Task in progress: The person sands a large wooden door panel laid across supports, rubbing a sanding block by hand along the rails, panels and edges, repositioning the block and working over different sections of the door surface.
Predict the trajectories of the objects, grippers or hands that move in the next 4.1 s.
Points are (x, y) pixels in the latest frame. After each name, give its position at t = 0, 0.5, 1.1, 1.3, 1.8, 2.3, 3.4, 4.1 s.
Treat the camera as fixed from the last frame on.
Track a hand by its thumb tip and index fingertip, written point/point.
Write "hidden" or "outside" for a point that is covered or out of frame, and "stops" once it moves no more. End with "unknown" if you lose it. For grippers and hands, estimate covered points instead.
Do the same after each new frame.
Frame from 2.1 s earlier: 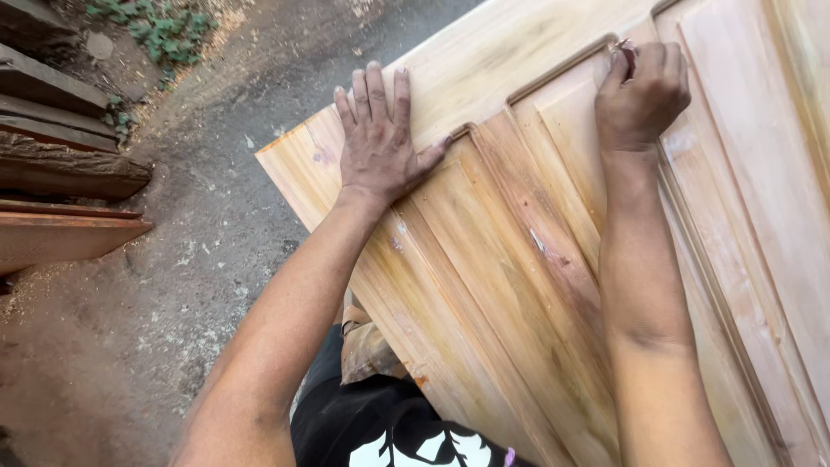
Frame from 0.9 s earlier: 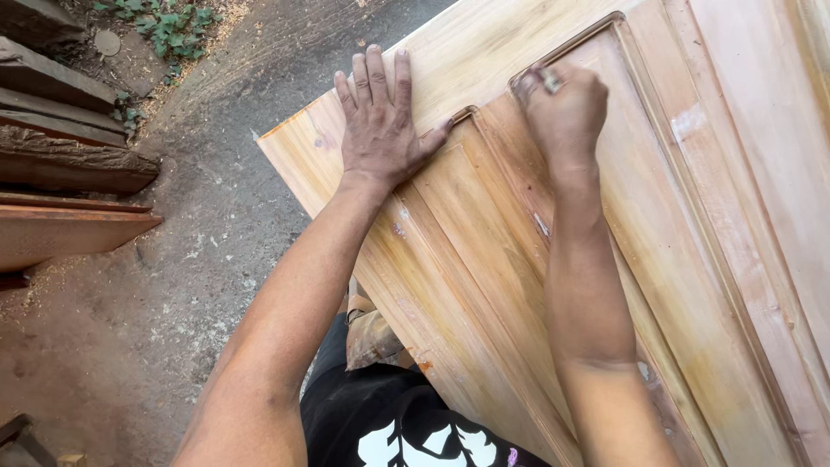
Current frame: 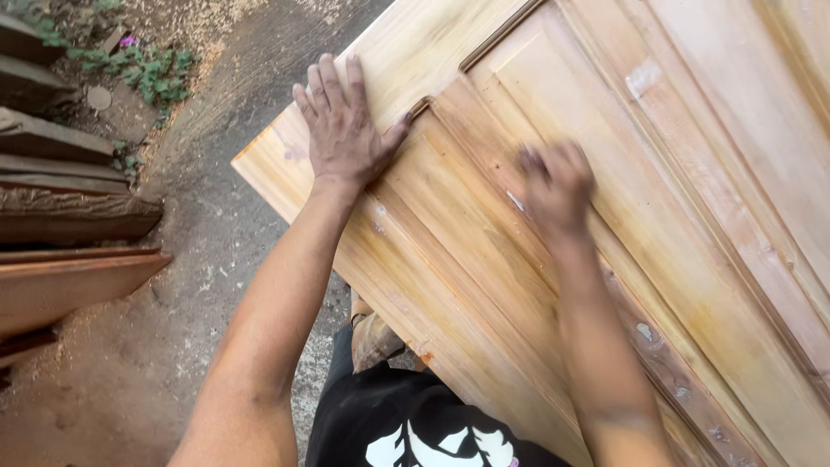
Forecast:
folded reddish-brown sandpaper: (527, 157) (477, 70) (511, 124) (494, 111) (550, 30) (492, 96) (656, 353) (440, 395)
left hand: (408, 120)/(349, 56) (411, 115)/(350, 55) (408, 113)/(350, 53) (403, 108)/(344, 48) (406, 113)/(346, 50) (404, 110)/(344, 47) (390, 114)/(330, 60) (418, 408)/(427, 366)
right hand: (523, 149)/(525, 148) (477, 73)/(479, 77) (517, 121)/(510, 120) (500, 104)/(498, 105) (541, 27)/(539, 22) (501, 91)/(506, 88) (657, 346)/(666, 346) (445, 403)/(448, 390)

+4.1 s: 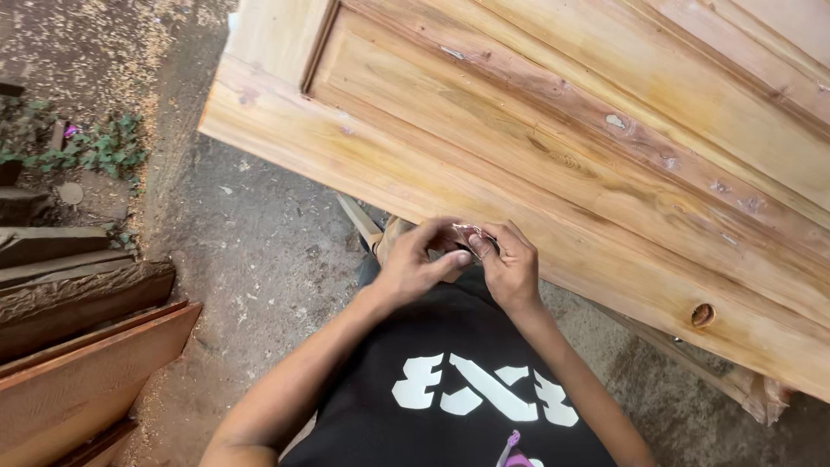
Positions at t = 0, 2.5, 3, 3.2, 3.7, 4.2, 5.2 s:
folded reddish-brown sandpaper: (469, 236) (444, 36) (374, 15) (391, 29) (353, 4) (373, 19) (417, 59)
right hand: (475, 236)/(473, 226) (419, 22)/(428, 22) (373, 19)/(377, 21) (369, 23)/(373, 24) (364, 17)/(374, 24) (368, 17)/(374, 21) (393, 50)/(400, 39)

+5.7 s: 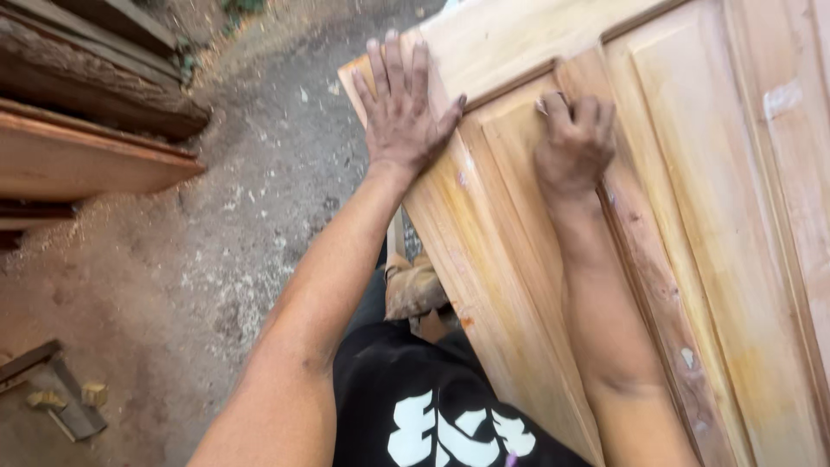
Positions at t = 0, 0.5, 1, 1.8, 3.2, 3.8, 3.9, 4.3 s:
folded reddish-brown sandpaper: (552, 104) (547, 108) (531, 140) (478, 191) (515, 379) (463, 360) (453, 333) (373, 127)
left hand: (461, 103)/(419, 45) (452, 94)/(417, 42) (427, 83)/(409, 50) (436, 90)/(412, 54) (508, 397)/(515, 355) (437, 374)/(466, 346) (443, 392)/(481, 358) (399, 158)/(411, 123)
right hand: (552, 118)/(557, 112) (553, 124)/(554, 118) (527, 140)/(523, 139) (473, 186)/(476, 178) (521, 391)/(530, 373) (486, 339)/(475, 335) (492, 335)/(478, 328) (565, 299)/(580, 288)

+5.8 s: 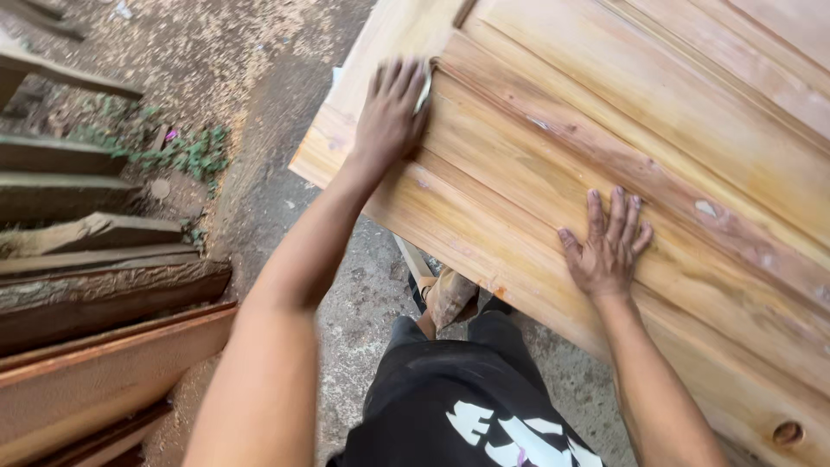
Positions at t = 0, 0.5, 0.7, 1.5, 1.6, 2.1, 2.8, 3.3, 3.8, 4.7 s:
folded reddish-brown sandpaper: (421, 88) (432, 66) (370, 175) (470, 281) (472, 295) (455, 319) (435, 312) (438, 273) (368, 136) (379, 136)
left hand: (425, 115)/(420, 82) (429, 104)/(430, 71) (365, 195)/(377, 178) (447, 262)/(463, 264) (444, 276)/(471, 275) (451, 295)/(463, 282) (431, 284)/(433, 269) (431, 255)/(430, 241) (378, 134)/(372, 134) (396, 120)/(391, 121)
right hand: (560, 232)/(592, 191) (560, 230)/(591, 189) (562, 230)/(594, 190) (486, 242)/(480, 240) (479, 255)/(470, 249) (468, 286)/(471, 268) (440, 326)/(440, 294) (501, 255)/(503, 221) (567, 197)/(595, 158) (570, 194)/(597, 156)

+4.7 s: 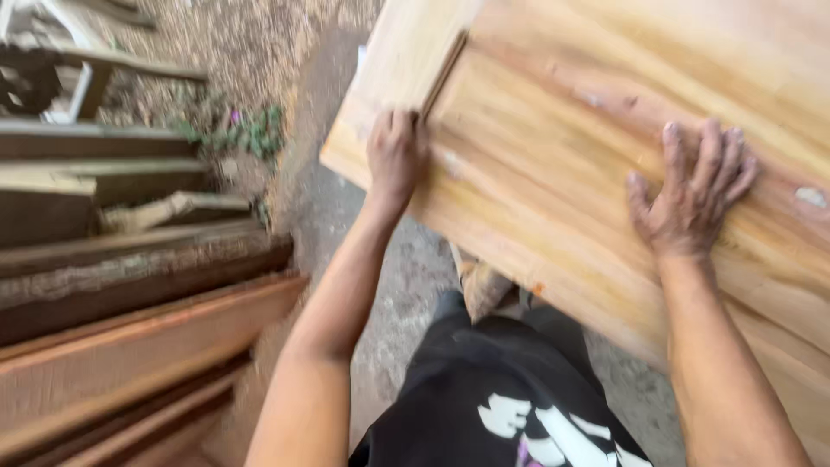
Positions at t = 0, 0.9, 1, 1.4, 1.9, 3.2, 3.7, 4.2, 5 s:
folded reddish-brown sandpaper: (414, 118) (463, 24) hidden hidden hidden (455, 40) (430, 74) (454, 23) (395, 125)
left hand: (431, 99)/(426, 100) (451, 56)/(447, 57) (450, 62)/(446, 59) (436, 82)/(436, 75) (449, 62)/(444, 63) (451, 54)/(446, 55) (449, 47)/(445, 48) (453, 44)/(442, 50) (402, 122)/(394, 120)
right hand: (632, 176)/(670, 129) (633, 168)/(673, 120) (632, 168)/(670, 120) (626, 141)/(669, 94) (583, 128)/(617, 68) (587, 138)/(617, 81) stops

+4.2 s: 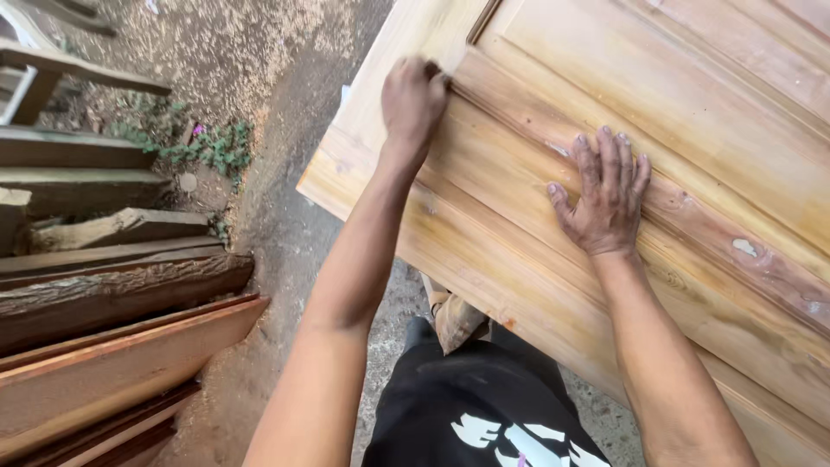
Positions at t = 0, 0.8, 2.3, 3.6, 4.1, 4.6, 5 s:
folded reddish-brown sandpaper: (434, 71) (374, 162) (397, 157) (425, 296) (427, 212) (417, 180) (414, 178)
left hand: (433, 91)/(422, 95) (380, 159)/(373, 157) (408, 139)/(404, 147) (420, 284)/(412, 281) (401, 184)/(395, 174) (492, 54)/outside (490, 51)/(488, 6)
right hand: (552, 187)/(582, 137) (553, 185)/(582, 140) (558, 188)/(584, 148) (477, 255)/(493, 226) (423, 210)/(428, 200) (416, 170)/(421, 167) (415, 177)/(420, 173)

